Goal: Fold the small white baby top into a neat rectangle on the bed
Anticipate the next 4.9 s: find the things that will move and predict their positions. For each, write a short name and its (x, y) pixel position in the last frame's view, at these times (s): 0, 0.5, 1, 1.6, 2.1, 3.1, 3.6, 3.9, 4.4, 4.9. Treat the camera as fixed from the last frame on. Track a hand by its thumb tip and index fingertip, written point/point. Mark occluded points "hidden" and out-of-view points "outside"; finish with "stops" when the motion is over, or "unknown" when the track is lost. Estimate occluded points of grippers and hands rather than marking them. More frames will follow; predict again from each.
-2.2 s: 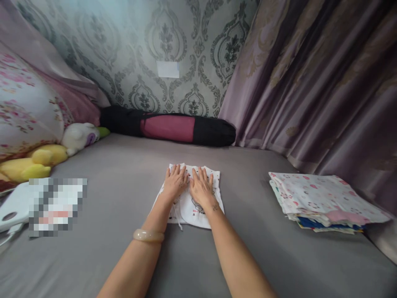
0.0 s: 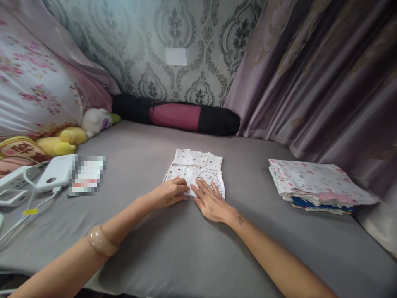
small white patterned baby top: (196, 174) (196, 172) (199, 165) (201, 161) (200, 161) stops
left hand: (187, 197)/(190, 193) (189, 190)/(188, 192) (187, 171)/(192, 171) (195, 152)/(194, 153) (196, 152)/(195, 153) (194, 160)/(194, 153) (193, 157)/(191, 151) (192, 159)/(188, 152) (187, 157)/(184, 151) (187, 155)/(185, 149)
right hand: (195, 198)/(190, 186) (197, 197)/(194, 185) (222, 180)/(214, 176) (220, 156)/(220, 159) (220, 157)/(222, 160) (197, 161)/(196, 153) (203, 160)/(204, 153) (203, 160)/(205, 154) (212, 160)/(217, 154) (210, 159)/(214, 153)

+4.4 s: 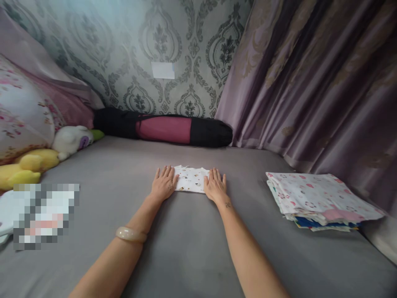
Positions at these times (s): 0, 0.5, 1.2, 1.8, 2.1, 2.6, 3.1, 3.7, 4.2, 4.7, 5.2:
small white patterned baby top: (190, 179) (190, 179) (190, 179) (190, 179) (190, 179) (191, 179) (191, 180) (191, 180) (191, 180) (191, 179) (194, 170)
left hand: (177, 176)/(175, 168) (178, 174)/(175, 167) (183, 174)/(183, 168) (162, 167)/(165, 163) (159, 167)/(163, 162) (163, 168)/(167, 162) (184, 175)/(185, 168) (183, 175)/(185, 172) (179, 168)/(176, 166) (176, 167)/(179, 164) (176, 159)/(178, 156)
right hand: (205, 177)/(211, 170) (204, 177)/(208, 169) (194, 178)/(198, 170) (182, 178)/(184, 170) (176, 177)/(178, 168) (168, 177)/(170, 169) (195, 175)/(197, 168) (200, 175)/(200, 169) (212, 173)/(209, 170) (213, 175)/(210, 169) (220, 168)/(216, 164)

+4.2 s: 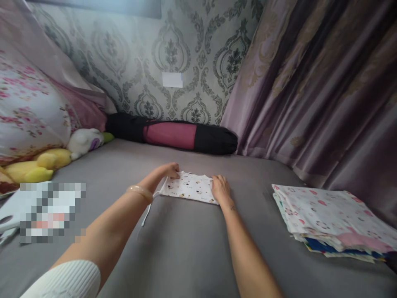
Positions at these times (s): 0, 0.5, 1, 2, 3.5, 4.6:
small white patterned baby top: (192, 187) (192, 186) (195, 177) (187, 199) stops
left hand: (181, 174)/(178, 172) (178, 173)/(180, 170) (177, 165)/(179, 162) (157, 202)/(168, 202) (185, 197)/(187, 187) (179, 194)/(179, 185)
right hand: (214, 181)/(211, 178) (215, 183)/(212, 177) (223, 177)/(218, 172) (221, 211)/(211, 210) (188, 201)/(187, 188) (195, 198)/(197, 187)

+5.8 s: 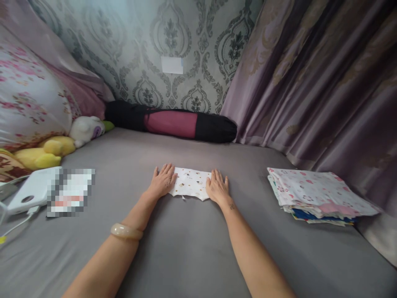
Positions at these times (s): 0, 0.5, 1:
left hand: (175, 175)/(175, 168) (184, 177)/(184, 170) (182, 174)/(184, 168)
right hand: (209, 179)/(213, 171) (200, 180)/(204, 171) (198, 180)/(201, 171)

